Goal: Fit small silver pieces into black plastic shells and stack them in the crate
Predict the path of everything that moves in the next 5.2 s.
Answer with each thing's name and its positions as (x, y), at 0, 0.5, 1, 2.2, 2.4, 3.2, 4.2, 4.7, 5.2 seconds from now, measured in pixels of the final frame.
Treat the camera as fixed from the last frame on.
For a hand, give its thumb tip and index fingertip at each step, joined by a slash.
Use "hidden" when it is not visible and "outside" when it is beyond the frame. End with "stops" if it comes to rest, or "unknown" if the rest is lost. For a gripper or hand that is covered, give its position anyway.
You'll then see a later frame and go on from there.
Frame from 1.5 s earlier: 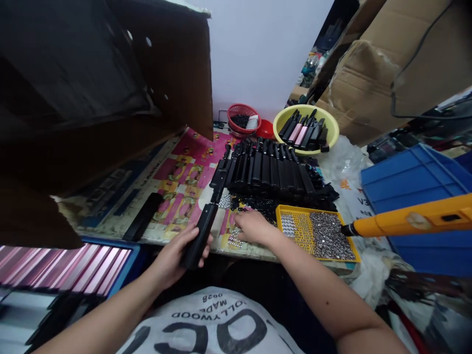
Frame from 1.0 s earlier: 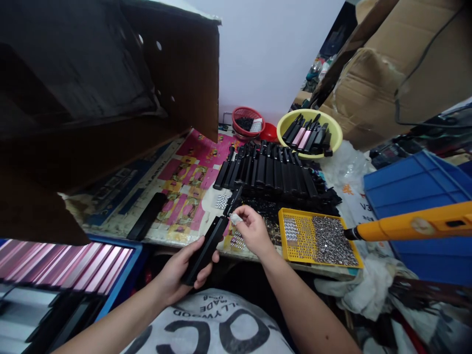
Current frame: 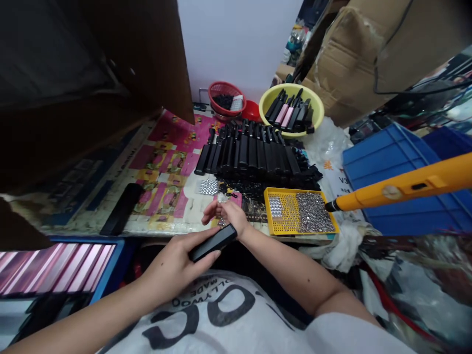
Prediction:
black plastic shell: (214, 243) (125, 198) hidden (116, 216) stops
black plastic shell: hidden hidden (203, 151) (199, 225) (200, 224) (197, 229) (149, 221) (127, 217) (127, 217)
black plastic shell: hidden hidden hidden (190, 154) (190, 154) (190, 154) (186, 204) (184, 244) (197, 224)
left hand: (218, 257)/(225, 233) (149, 200)/(134, 184) (198, 164)/(198, 166) (204, 240)/(200, 217) (203, 239)/(203, 218) (195, 232)/(192, 224) unknown
right hand: (221, 197)/(206, 213) (249, 205)/(241, 207) (233, 217)/(226, 213) (219, 204)/(220, 199) (219, 208)/(216, 197) (232, 191)/(216, 199) (236, 221)/(230, 217) (231, 220)/(225, 217) (216, 210)/(219, 209)

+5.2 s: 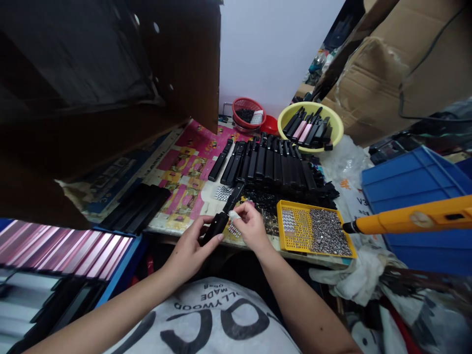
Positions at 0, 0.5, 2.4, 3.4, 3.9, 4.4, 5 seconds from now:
black plastic shell: (218, 224) (216, 238) hidden (148, 208) (148, 208) hidden hidden
black plastic shell: (218, 165) (218, 165) hidden (226, 224) (230, 246) (192, 216) hidden
right hand: (231, 214)/(234, 213) (258, 206)/(245, 201) (248, 224)/(243, 220) (239, 209)/(236, 200) (272, 186)/(247, 193) (251, 200)/(237, 205) (253, 217)/(247, 220)

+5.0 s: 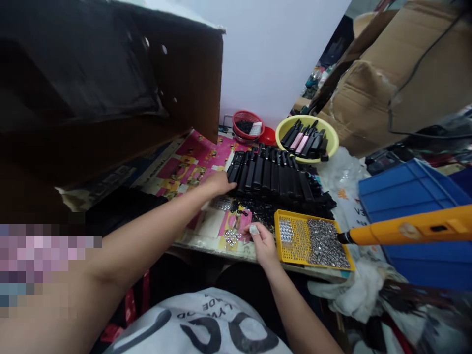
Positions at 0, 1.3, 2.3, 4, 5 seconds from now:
black plastic shell: (233, 175) (218, 232) (223, 259) hidden (161, 220)
black plastic shell: hidden (228, 179) (228, 179) (229, 171) (216, 241)
left hand: (240, 181)/(229, 180) (222, 239)/(220, 230) (218, 270)/(228, 245) (227, 178)/(224, 181) (211, 237)/(220, 247)
right hand: (251, 227)/(245, 230) (233, 214)/(233, 213) (280, 194)/(251, 197) (247, 226)/(241, 223) (237, 214)/(238, 211)

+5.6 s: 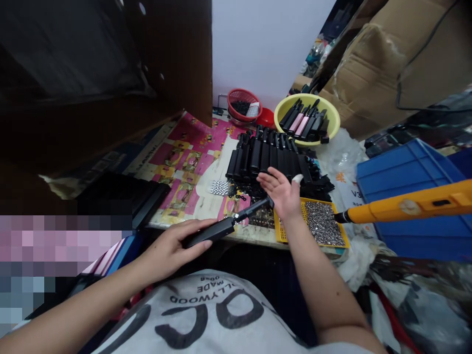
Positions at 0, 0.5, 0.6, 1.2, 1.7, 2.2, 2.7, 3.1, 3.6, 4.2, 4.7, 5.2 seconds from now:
black plastic shell: (212, 232) (216, 232) (190, 210) hidden hidden (160, 208) stops
black plastic shell: hidden hidden hidden (234, 164) (218, 164) (208, 221) (213, 225) (216, 219) (210, 240) (221, 232) hidden hidden
black plastic shell: hidden hidden hidden hidden hidden (229, 163) (229, 163) (229, 163) (229, 163) (229, 163) (229, 162) (212, 163)
left hand: (212, 245)/(219, 222) (216, 236)/(214, 229) (191, 219)/(184, 215) (244, 181)/(235, 165) (217, 182)/(219, 179) (206, 213)/(214, 223) (215, 227)/(216, 216) (217, 230)/(214, 213) (210, 238)/(217, 226) (218, 234)/(215, 239) (233, 179)/(227, 169) (205, 183)/(210, 179)
right hand: (286, 179)/(261, 174) (248, 190)/(231, 194) (251, 192)/(238, 194) (252, 213)/(246, 215) (243, 216)/(237, 213) (233, 222)/(234, 217) (234, 204)/(236, 206) (233, 202)/(236, 203) (276, 188)/(258, 184) (242, 194)/(226, 197) (243, 216)/(236, 210) (233, 217)/(227, 213)

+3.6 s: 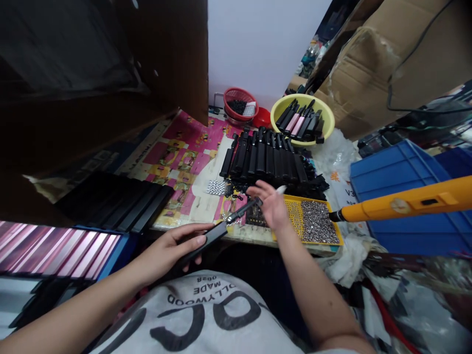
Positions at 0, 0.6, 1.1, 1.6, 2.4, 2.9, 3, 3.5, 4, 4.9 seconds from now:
black plastic shell: (206, 240) (217, 232) hidden hidden (157, 211) stops
black plastic shell: (226, 162) (226, 162) (226, 161) (208, 162) (204, 218) (206, 233) (208, 231) (229, 238) (179, 204) (154, 215)
left hand: (206, 238)/(214, 226) (215, 234)/(212, 239) (229, 178)/(224, 169) (201, 182)/(206, 178) (211, 221)/(208, 212) (208, 227)/(218, 225) (208, 239)/(214, 220) (231, 249)/(239, 226) (187, 208)/(177, 196) (60, 216)/(50, 195)
right hand: (272, 187)/(254, 183) (238, 193)/(223, 196) (239, 216)/(232, 209) (230, 217)/(223, 213) (221, 201)/(221, 201) (239, 201)/(231, 193) (267, 184)/(247, 181) (225, 199)/(213, 214) (209, 223)/(202, 215) (163, 252)/(162, 227)

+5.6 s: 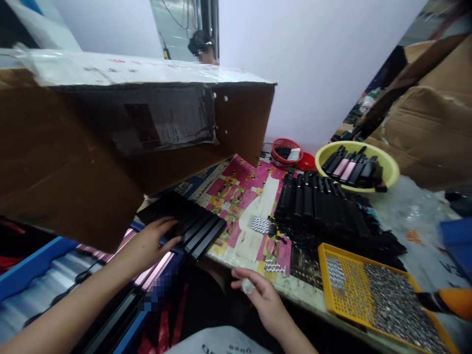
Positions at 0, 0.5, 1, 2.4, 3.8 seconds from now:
black plastic shell: hidden (289, 197) (289, 197) (245, 243) (256, 269)
left hand: (180, 237)/(178, 221) (305, 291)/(307, 279) (300, 204)/(294, 203) (246, 251)/(245, 239) (259, 283)/(259, 272)
right hand: (244, 281)/(235, 269) outside outside (274, 259)/(270, 253) (293, 248)/(289, 244)

